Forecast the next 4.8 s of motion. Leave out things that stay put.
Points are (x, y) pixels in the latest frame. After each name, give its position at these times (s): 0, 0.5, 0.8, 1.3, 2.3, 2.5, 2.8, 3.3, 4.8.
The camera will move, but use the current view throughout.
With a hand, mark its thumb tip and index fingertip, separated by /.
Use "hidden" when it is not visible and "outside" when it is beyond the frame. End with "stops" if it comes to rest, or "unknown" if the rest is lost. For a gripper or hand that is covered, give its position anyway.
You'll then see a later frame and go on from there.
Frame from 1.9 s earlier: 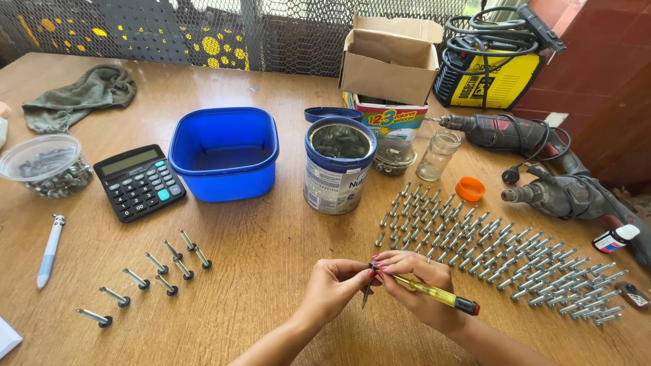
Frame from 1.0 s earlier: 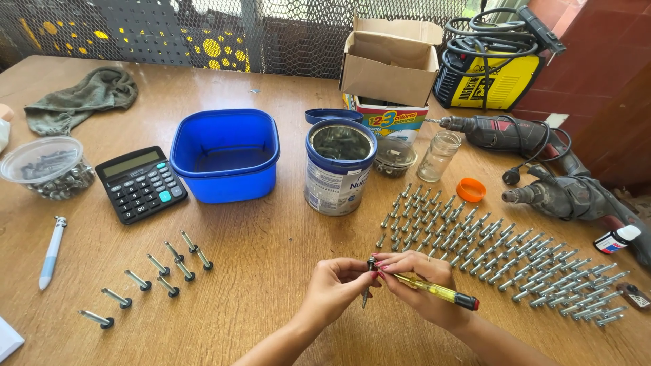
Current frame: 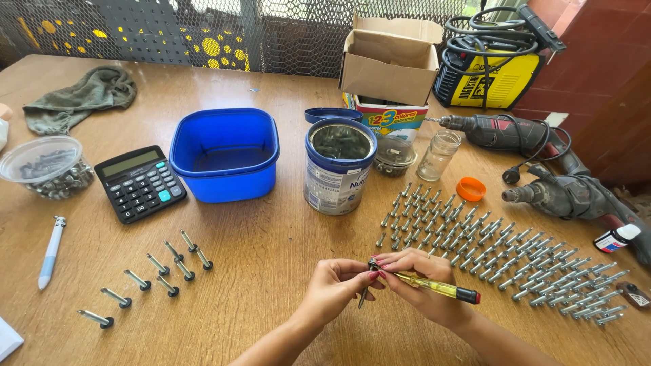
left hand: (376, 274)/(381, 273) (374, 271)/(384, 273) (383, 285)/(375, 286) (379, 276)/(387, 281) (377, 274)/(388, 283) (378, 277)/(382, 284) (379, 282)/(379, 285) (378, 276)/(386, 286) (380, 279)/(379, 285)

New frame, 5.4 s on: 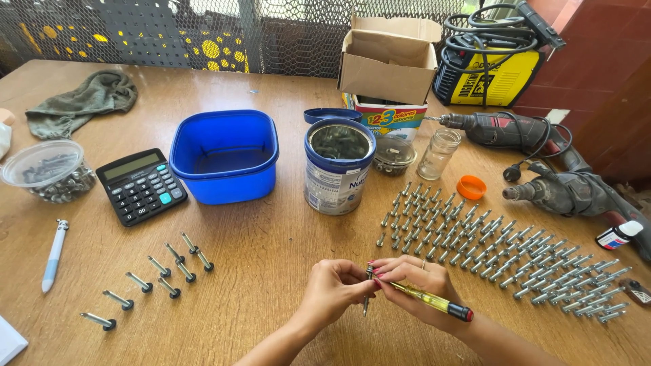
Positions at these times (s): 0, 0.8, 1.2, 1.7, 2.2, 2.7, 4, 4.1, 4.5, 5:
left hand: (381, 283)/(374, 285) (376, 272)/(385, 280) (378, 283)/(373, 286) (377, 275)/(386, 282) (383, 285)/(375, 284) (378, 279)/(380, 284) (378, 278)/(384, 285) (377, 277)/(384, 284) (378, 274)/(389, 283) (379, 286)/(374, 285)

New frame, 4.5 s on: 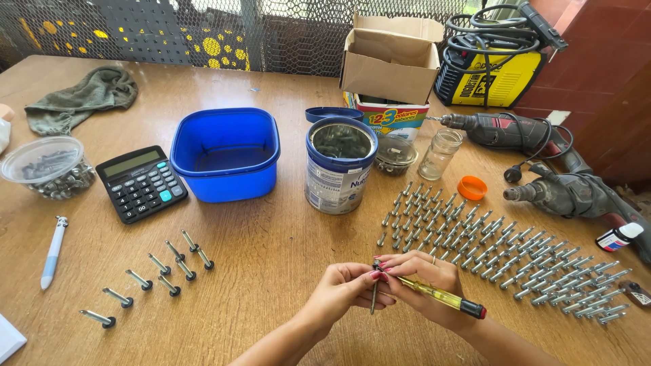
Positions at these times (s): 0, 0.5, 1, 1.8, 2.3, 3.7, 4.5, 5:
yellow screwdriver with black and red cap: (438, 295) (426, 302) (430, 294) (443, 286) (443, 290) (429, 301) (442, 297) (445, 286)
left hand: (379, 274)/(390, 283) (380, 286)/(375, 285) (376, 275)/(382, 286) (379, 271)/(391, 283) (378, 271)/(391, 286) (379, 280)/(378, 285) (381, 272)/(395, 283) (372, 262)/(387, 271)
right hand: (387, 281)/(389, 278) (379, 289)/(381, 285) (383, 284)/(385, 281) (390, 278)/(391, 273) (389, 281)/(393, 279) (382, 285)/(384, 283) (391, 281)/(394, 277) (395, 267)/(398, 267)

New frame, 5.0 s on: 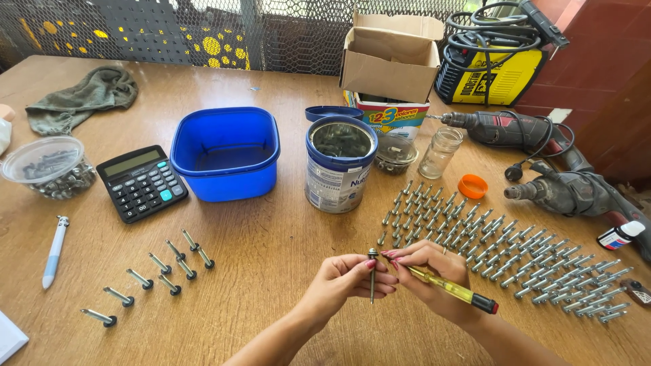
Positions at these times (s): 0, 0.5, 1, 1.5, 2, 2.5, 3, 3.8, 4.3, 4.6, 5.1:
yellow screwdriver with black and red cap: (446, 286) (440, 274) (416, 288) (415, 289) (410, 289) (416, 288) (416, 291) (431, 289) (431, 287) (431, 281) (389, 165)
long silver screw with washer: (372, 276) (362, 263) (368, 259) (379, 264) (380, 268) (391, 281) (377, 260) (382, 252) (383, 254) (381, 249) (353, 150)
left hand: (372, 261)/(388, 271) (362, 251)/(373, 254) (372, 262)/(372, 254) (380, 272)/(379, 261) (384, 274)/(383, 263) (392, 286)/(395, 273) (375, 265)/(375, 255) (374, 264)/(370, 258) (376, 267)/(370, 253) (388, 297)/(386, 288) (386, 301)/(379, 297)
right hand: (395, 267)/(398, 267) (395, 269)/(391, 256) (381, 276)/(371, 268) (379, 279)/(369, 273) (377, 286)/(372, 275) (388, 274)/(385, 263) (382, 276)/(382, 261) (401, 263)/(397, 254) (398, 263)/(400, 251) (396, 259)/(395, 250) (363, 153)/(362, 144)

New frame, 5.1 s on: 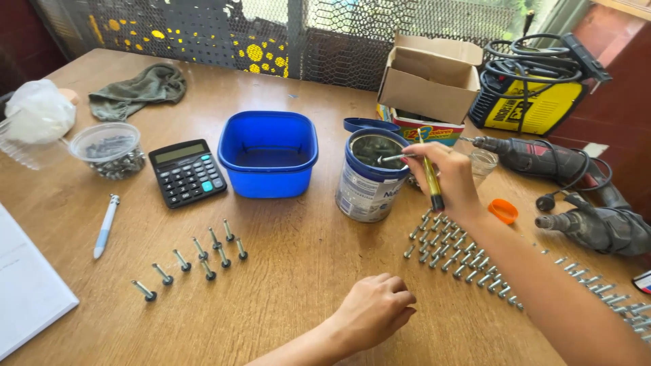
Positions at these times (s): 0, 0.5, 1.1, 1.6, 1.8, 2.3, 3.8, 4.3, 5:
yellow screwdriver with black and red cap: (430, 175) (349, 195) (269, 257) (417, 269) (447, 310) (424, 327) (479, 296) stops
long silver screw with washer: (241, 248) (241, 248) (246, 250) (365, 221) (405, 246) (396, 269) (395, 286) stops
left hand: (415, 311)/(408, 306) (416, 313)/(404, 306) (417, 317)/(411, 303) (384, 254)/(387, 249) (391, 252)/(400, 246) (401, 260)/(402, 260) (405, 269)/(415, 280) stops
right hand: (405, 160)/(404, 152) (321, 178)/(324, 168) (252, 243)/(250, 245) (383, 239)/(384, 229) (417, 277)/(425, 273) (395, 304)/(397, 291) (429, 280)/(426, 273) stops

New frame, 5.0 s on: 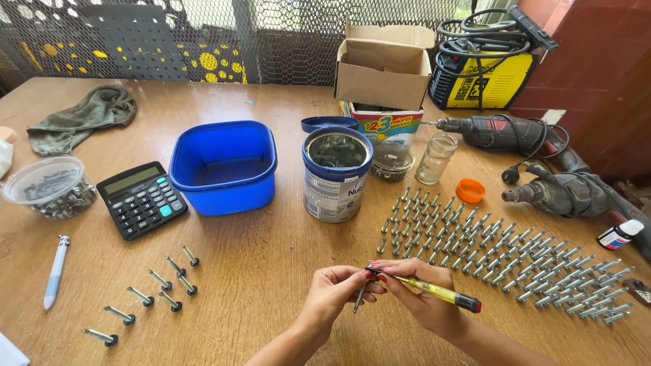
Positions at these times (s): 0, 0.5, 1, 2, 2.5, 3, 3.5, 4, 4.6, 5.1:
long silver screw with washer: (361, 290) (361, 290) (362, 292) (366, 292) (364, 291) (367, 295) (374, 294) (369, 294) stops

